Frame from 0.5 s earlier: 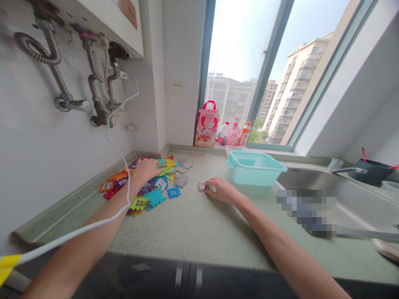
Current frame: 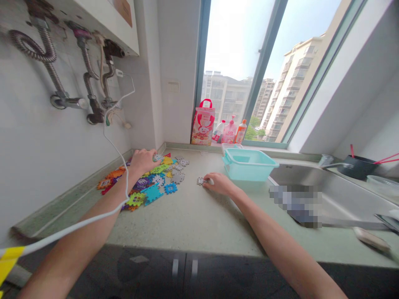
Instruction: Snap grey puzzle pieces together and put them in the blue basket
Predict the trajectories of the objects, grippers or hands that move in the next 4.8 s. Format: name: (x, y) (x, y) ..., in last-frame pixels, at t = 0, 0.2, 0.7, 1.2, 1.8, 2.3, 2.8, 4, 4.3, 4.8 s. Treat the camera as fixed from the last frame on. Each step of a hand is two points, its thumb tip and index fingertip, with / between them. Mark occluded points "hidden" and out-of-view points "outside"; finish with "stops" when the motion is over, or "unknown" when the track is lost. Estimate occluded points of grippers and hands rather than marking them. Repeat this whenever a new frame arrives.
grey puzzle piece: (201, 181) (202, 181) (203, 181) (203, 180) (200, 185) (203, 183) (210, 178) (202, 181) (204, 181) (193, 188)
grey puzzle piece: (158, 158) (181, 171) (193, 187) (193, 187) (193, 187) (193, 187) (193, 187) (194, 186) (193, 190) (191, 188)
grey puzzle piece: (178, 177) (178, 177) (178, 177) (178, 177) (178, 177) (178, 177) (178, 177) (190, 189) stops
left hand: (162, 161)/(157, 156) (185, 176)/(185, 168) (175, 178)/(174, 167) (171, 169)/(171, 171) (180, 177)/(181, 174) (181, 185)/(180, 183) (176, 177)/(180, 172) (193, 194)/(197, 188) (192, 195)/(196, 189) (192, 196)/(195, 176)
right hand: (204, 185)/(203, 182) (205, 185)/(204, 181) (205, 184)/(204, 180) (201, 184)/(199, 179) (196, 191)/(194, 179) (199, 188)/(197, 181) (205, 185)/(206, 175) (205, 186)/(204, 182) (206, 186)/(205, 180) (196, 193)/(194, 187)

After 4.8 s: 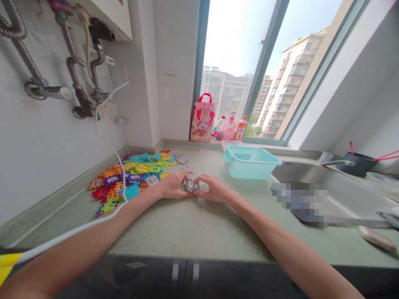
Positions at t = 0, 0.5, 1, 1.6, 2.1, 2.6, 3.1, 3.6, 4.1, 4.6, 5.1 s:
grey puzzle piece: (193, 188) (194, 187) (196, 186) (245, 150) (255, 159) (251, 169) (248, 180) stops
grey puzzle piece: (190, 188) (192, 188) (194, 188) (244, 150) (254, 158) hidden hidden hidden hidden hidden hidden
grey puzzle piece: (190, 189) (192, 188) (194, 188) (245, 151) (255, 159) hidden hidden hidden hidden hidden hidden
right hand: (196, 193)/(194, 186) (197, 195)/(194, 186) (199, 193)/(196, 185) (244, 155)/(245, 150) (247, 159)/(249, 160) (247, 160)/(247, 165) (247, 160)/(252, 170) (251, 160)/(253, 167) (294, 158)/(287, 155) (278, 192)/(291, 191) unknown

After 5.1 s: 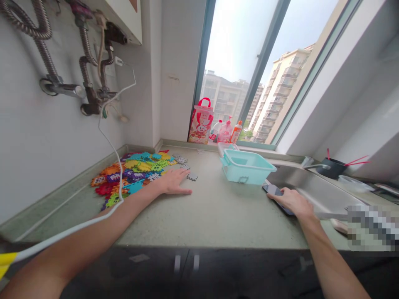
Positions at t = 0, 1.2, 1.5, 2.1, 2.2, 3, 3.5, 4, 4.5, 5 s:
grey puzzle piece: (193, 177) (193, 177) (193, 177) (200, 181) (201, 181) (196, 184) (198, 184) (199, 183) (199, 183) (208, 171)
grey puzzle piece: hidden hidden hidden (184, 180) (184, 181) (189, 182) (187, 179) (197, 183) (198, 183) (208, 171)
left hand: (192, 193)/(191, 172) (191, 189)/(189, 170) (189, 183)/(189, 171) (184, 185)/(185, 179) (184, 186)/(186, 180) (187, 187)/(193, 178) (186, 184)/(191, 174) (197, 187)/(198, 184) (189, 186)/(188, 173) (164, 181)/(157, 173)

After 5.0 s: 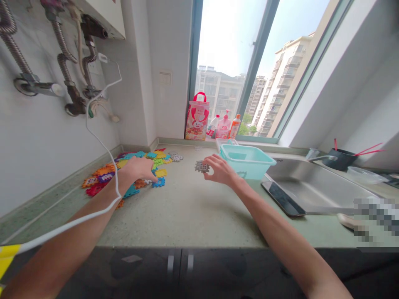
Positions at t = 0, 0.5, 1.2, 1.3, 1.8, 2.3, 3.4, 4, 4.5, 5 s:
grey puzzle piece: (202, 167) (240, 153) hidden hidden hidden hidden hidden hidden hidden hidden
grey puzzle piece: (202, 167) (240, 153) hidden hidden hidden hidden hidden hidden hidden hidden
grey puzzle piece: hidden hidden (186, 186) (189, 185) (190, 184) (202, 170) (205, 170) (202, 179) stops
grey puzzle piece: (176, 158) (176, 158) (176, 158) (176, 158) (176, 158) hidden (190, 183) (187, 181) (188, 181) (192, 180)
left hand: (157, 179)/(150, 171) (163, 171)/(159, 167) (191, 190)/(193, 183) (193, 190)/(196, 183) (185, 167)/(181, 158) (191, 155)/(179, 153) (193, 193)/(192, 177) (190, 187)/(192, 177) (191, 187)/(193, 178) (190, 188)/(197, 175)
right hand: (207, 172)/(204, 167) (238, 155)/(240, 151) (237, 156)/(240, 164) (236, 155)/(239, 162) (195, 186)/(191, 180) (203, 175)/(200, 168) (208, 177)/(202, 164) (206, 183)/(199, 177) (202, 184)/(198, 176) (205, 185)/(195, 176)

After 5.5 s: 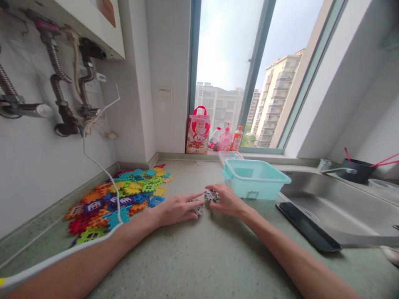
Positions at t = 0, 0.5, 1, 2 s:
grey puzzle piece: (211, 196) (200, 206) (200, 206) (200, 210)
left hand: (196, 218)/(206, 204) (196, 216)/(199, 191) (193, 215)/(200, 195) (194, 220)/(199, 188)
right hand: (213, 203)/(205, 190) (204, 212)/(197, 204) (202, 215)/(195, 204) (202, 219)/(193, 206)

